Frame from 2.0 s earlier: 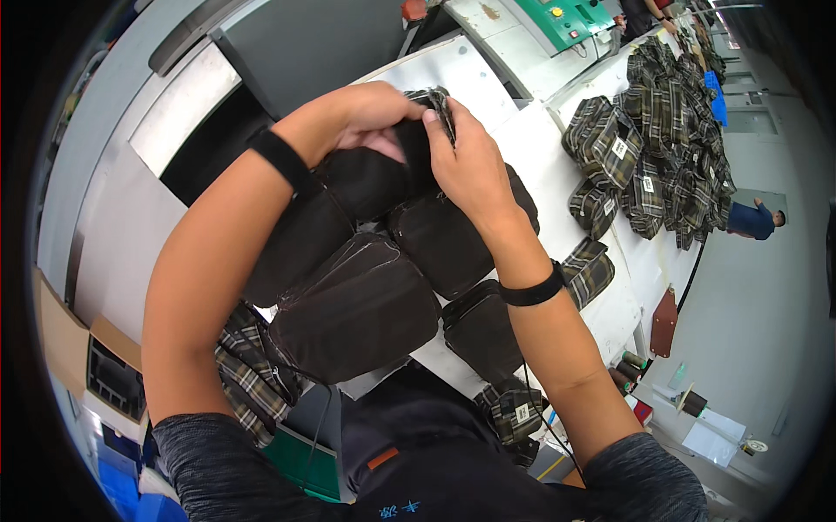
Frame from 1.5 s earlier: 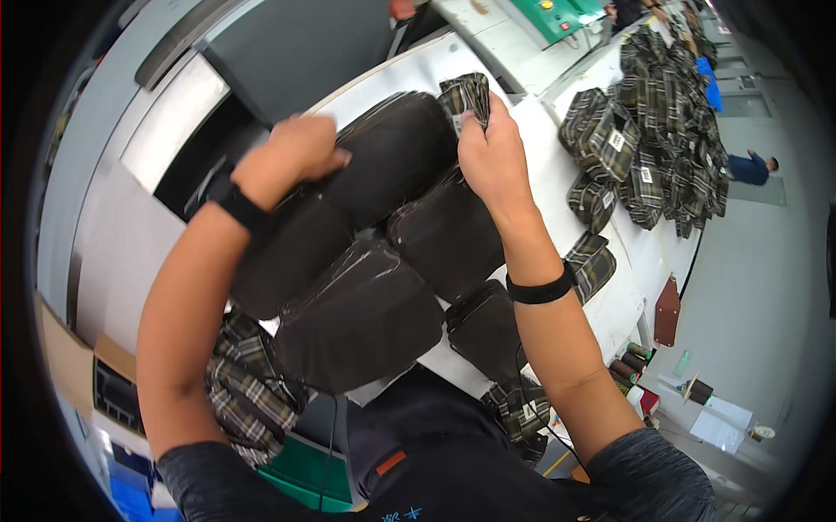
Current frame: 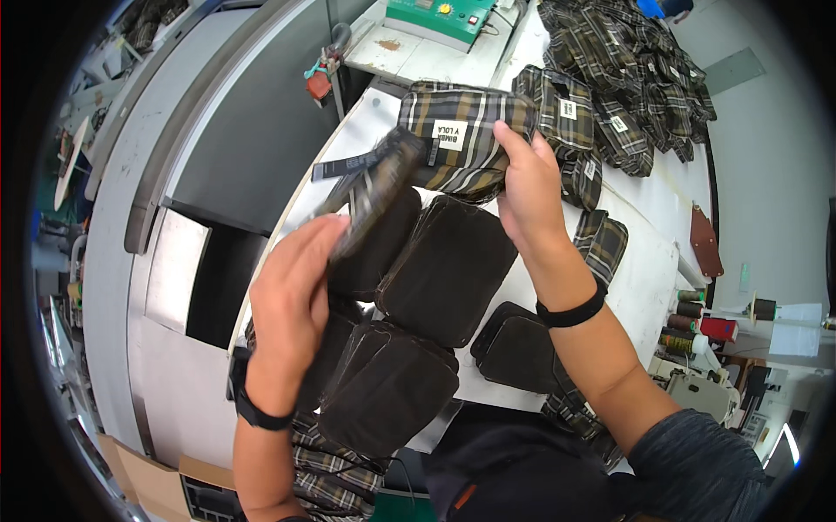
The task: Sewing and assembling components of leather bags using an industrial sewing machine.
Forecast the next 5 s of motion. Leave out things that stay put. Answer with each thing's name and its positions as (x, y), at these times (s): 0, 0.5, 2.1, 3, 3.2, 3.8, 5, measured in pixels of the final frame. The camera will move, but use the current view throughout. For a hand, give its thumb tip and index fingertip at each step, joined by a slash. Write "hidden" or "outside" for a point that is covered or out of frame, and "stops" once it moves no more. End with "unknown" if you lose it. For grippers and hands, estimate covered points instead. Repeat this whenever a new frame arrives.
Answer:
stack of plaid panels with dark backing: (464, 137) (355, 201) (459, 226) (425, 326) (412, 313) (421, 224) (361, 233)
plaid panel with black tag: (379, 187) (460, 237) (515, 246) hidden hidden hidden hidden
left hand: (320, 265)/(337, 227) (439, 326)/(462, 290) (510, 323)/(522, 265) (320, 338)/(376, 293) (332, 323)/(361, 281) (343, 294)/(283, 232) (329, 261)/(309, 217)
right hand: (499, 124)/(487, 113) (462, 233)/(441, 223) (514, 246)/(496, 235) (490, 397)/(462, 405) (476, 399)/(447, 403) (510, 190)/(485, 149) (370, 203)/(395, 183)

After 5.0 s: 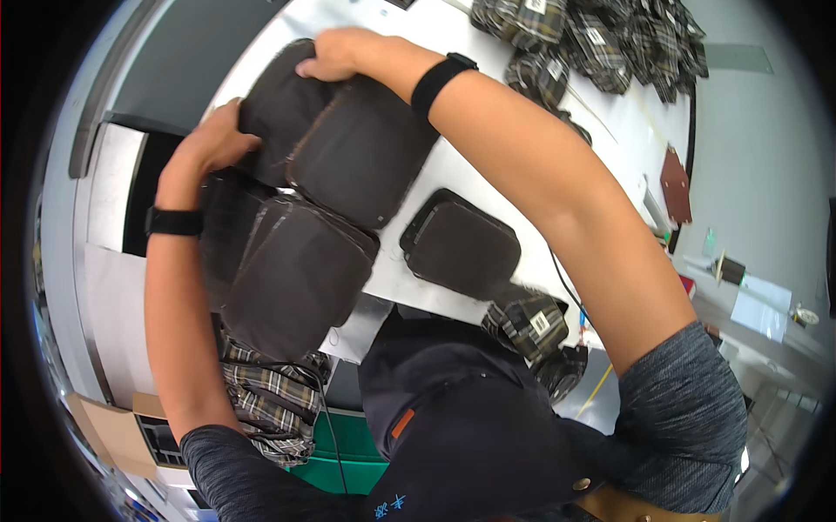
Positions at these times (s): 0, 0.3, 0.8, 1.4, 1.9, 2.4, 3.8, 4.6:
small stack of dark fabric panels: (462, 245) (462, 245) (456, 248) (454, 247) (458, 261) (510, 231) (277, 112) (271, 104)
left hand: (249, 141)/(235, 99) (370, 357)/(361, 291) (429, 247)/(393, 221) (429, 272)/(388, 250) (460, 268)/(440, 250) (537, 326)/(442, 227) (271, 108)/(261, 66) (255, 97)/(232, 75)
right hand: (296, 76)/(328, 59) (476, 110)/(483, 118) (495, 252)/(520, 244) (476, 251)/(494, 211) (472, 275)/(467, 235) (573, 228)/(540, 193) (461, 171)/(453, 157) (507, 237)/(500, 216)

